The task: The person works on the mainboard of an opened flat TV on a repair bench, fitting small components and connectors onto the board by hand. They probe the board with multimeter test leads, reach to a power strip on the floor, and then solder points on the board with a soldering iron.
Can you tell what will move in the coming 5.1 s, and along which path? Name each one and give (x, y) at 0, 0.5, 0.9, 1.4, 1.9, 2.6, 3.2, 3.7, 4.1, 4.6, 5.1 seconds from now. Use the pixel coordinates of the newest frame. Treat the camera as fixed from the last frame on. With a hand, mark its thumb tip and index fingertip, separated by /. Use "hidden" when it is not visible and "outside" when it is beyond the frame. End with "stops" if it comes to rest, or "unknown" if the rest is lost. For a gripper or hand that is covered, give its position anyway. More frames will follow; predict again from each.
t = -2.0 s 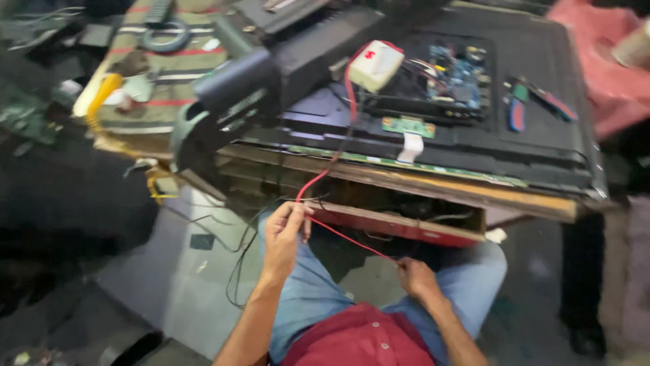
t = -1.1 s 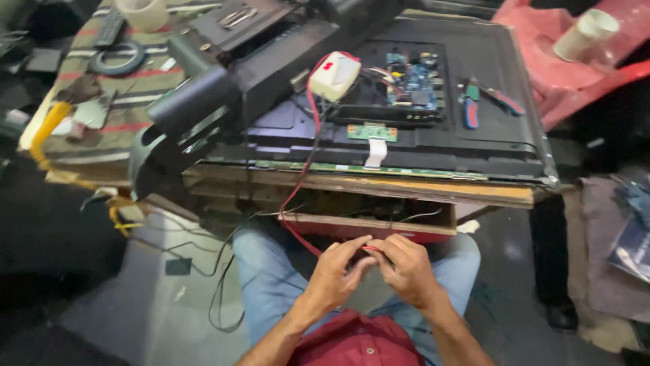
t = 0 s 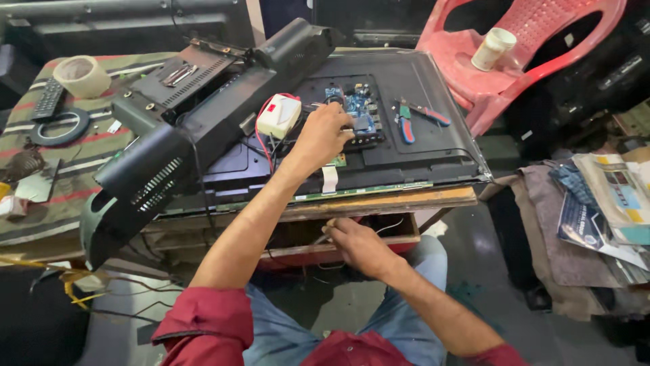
red test lead: (274, 254) (305, 252) stops
thin mainboard connector wires: (323, 106) (357, 113) (359, 111) (358, 110) (355, 107) stops
left hand: (351, 138)/(351, 128) (358, 116)/(360, 115) (356, 112)/(357, 111) (356, 112)/(356, 112) (354, 113)/(353, 113) stops
right hand: (341, 246)/(326, 231) (384, 124)/(390, 112) (370, 104)/(374, 93) (362, 106)/(371, 91) (360, 106)/(358, 98) (364, 118)/(380, 84) (358, 117)/(354, 107) (356, 118)/(356, 107) (412, 81)/(410, 85) (364, 103)/(367, 96) (357, 104)/(364, 90)

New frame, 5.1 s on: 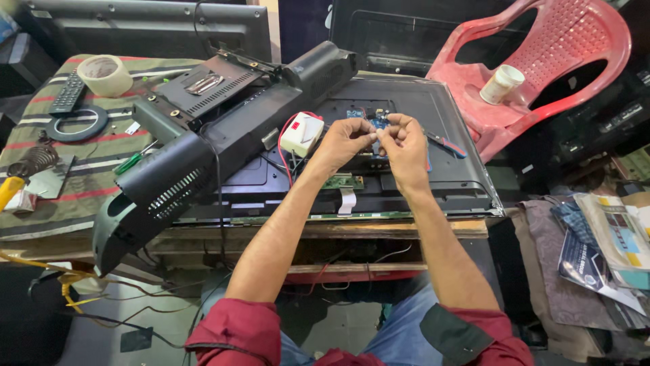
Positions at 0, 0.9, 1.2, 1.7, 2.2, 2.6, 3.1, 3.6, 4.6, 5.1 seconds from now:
right hand: (381, 132)/(389, 119) (383, 142)/(385, 127) (397, 152)/(389, 148) (391, 139)/(392, 130) (384, 135)/(384, 123) (385, 137)/(385, 128) (383, 139)/(382, 131) (379, 140)/(384, 143) (420, 145)/(418, 144) (386, 131)/(381, 127)

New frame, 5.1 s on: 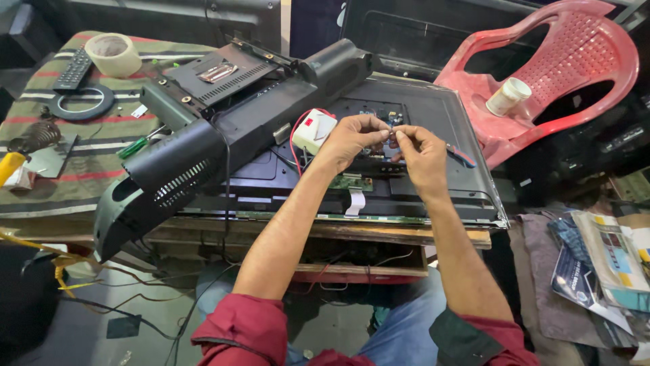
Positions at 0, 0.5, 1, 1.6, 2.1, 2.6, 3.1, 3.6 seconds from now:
yellow soldering iron: (13, 162) (13, 162) (13, 162) (13, 162) (13, 162) (13, 162) (13, 162) outside
thin mainboard connector wires: (392, 131) (390, 132) (392, 133) (389, 131) (390, 123) (389, 111) (386, 112) (380, 118)
left hand: (386, 134)/(387, 132) (386, 134)/(387, 132) (385, 130)/(387, 133) (384, 127)/(387, 131) (389, 114)/(391, 121) (386, 107)/(388, 113) (394, 100)/(396, 104) (398, 100)/(400, 102)
right hand: (399, 134)/(394, 130) (397, 135)/(393, 133) (400, 132)/(392, 137) (397, 134)/(392, 131) (393, 128)/(395, 131) (388, 115)/(390, 113) (78, 212)/(38, 188) (25, 174)/outside

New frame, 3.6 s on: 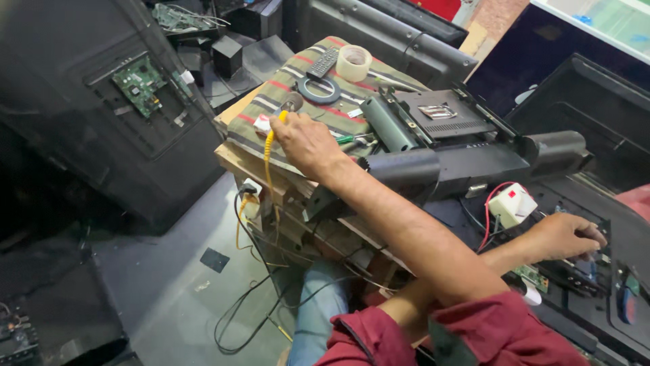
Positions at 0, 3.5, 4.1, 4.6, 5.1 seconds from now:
yellow soldering iron: (282, 117) hidden (280, 144) (292, 126) (465, 306)
thin mainboard connector wires: (599, 242) hidden (554, 234) stops
left hand: (642, 239)/(639, 240) outside (316, 198)/(315, 183) (294, 130)/(297, 121) (474, 364)/(480, 332)
right hand: (287, 138)/(275, 121) outside (463, 246)/(464, 238) (348, 215)/(348, 199) (415, 277)/(438, 244)

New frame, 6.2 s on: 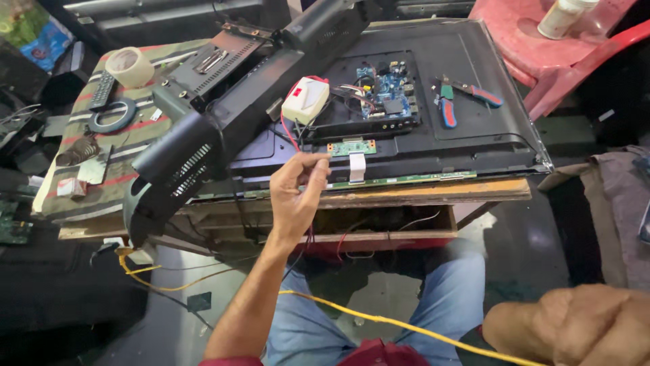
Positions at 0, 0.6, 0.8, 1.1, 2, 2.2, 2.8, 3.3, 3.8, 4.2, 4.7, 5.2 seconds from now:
yellow soldering iron: (478, 226) (450, 215) (450, 203) (457, 135) (449, 108) (449, 108) (449, 108) (452, 107) (450, 107) (448, 110) stops
left hand: (324, 165)/(328, 159) (361, 219)/(370, 209) (364, 195)/(372, 192) (361, 125)/(369, 125) (366, 109)/(371, 111) (368, 110)/(371, 112) (366, 110)/(369, 109) (347, 113)/(351, 111) (354, 105)/(358, 99) (355, 102)/(360, 99) stops
right hand: (648, 365)/(578, 345) (477, 203)/(452, 208) (473, 190)/(451, 195) (482, 127)/(472, 124) (466, 99)/(464, 102) (466, 99)/(464, 103) (467, 97)/(459, 103) (474, 95)/(462, 100) (476, 93)/(460, 102) (472, 95)/(460, 102) (473, 96)/(456, 105) (473, 94)/(453, 104)

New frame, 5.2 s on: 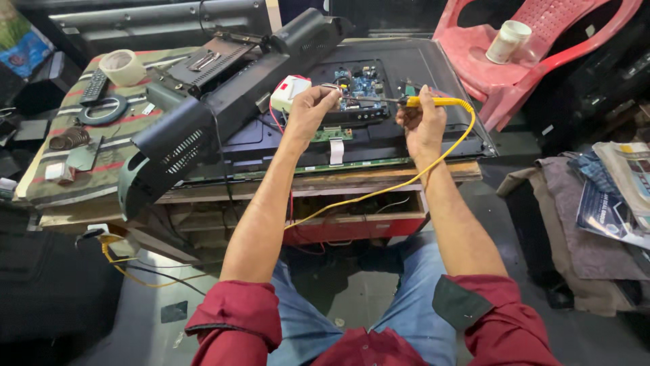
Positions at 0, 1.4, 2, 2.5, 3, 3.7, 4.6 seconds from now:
left hand: (337, 93)/(341, 93) (341, 97)/(342, 100) (343, 100)/(345, 98) (347, 102)/(348, 101) (360, 94)/(359, 95) (358, 93)/(358, 97) (351, 98)/(350, 101)

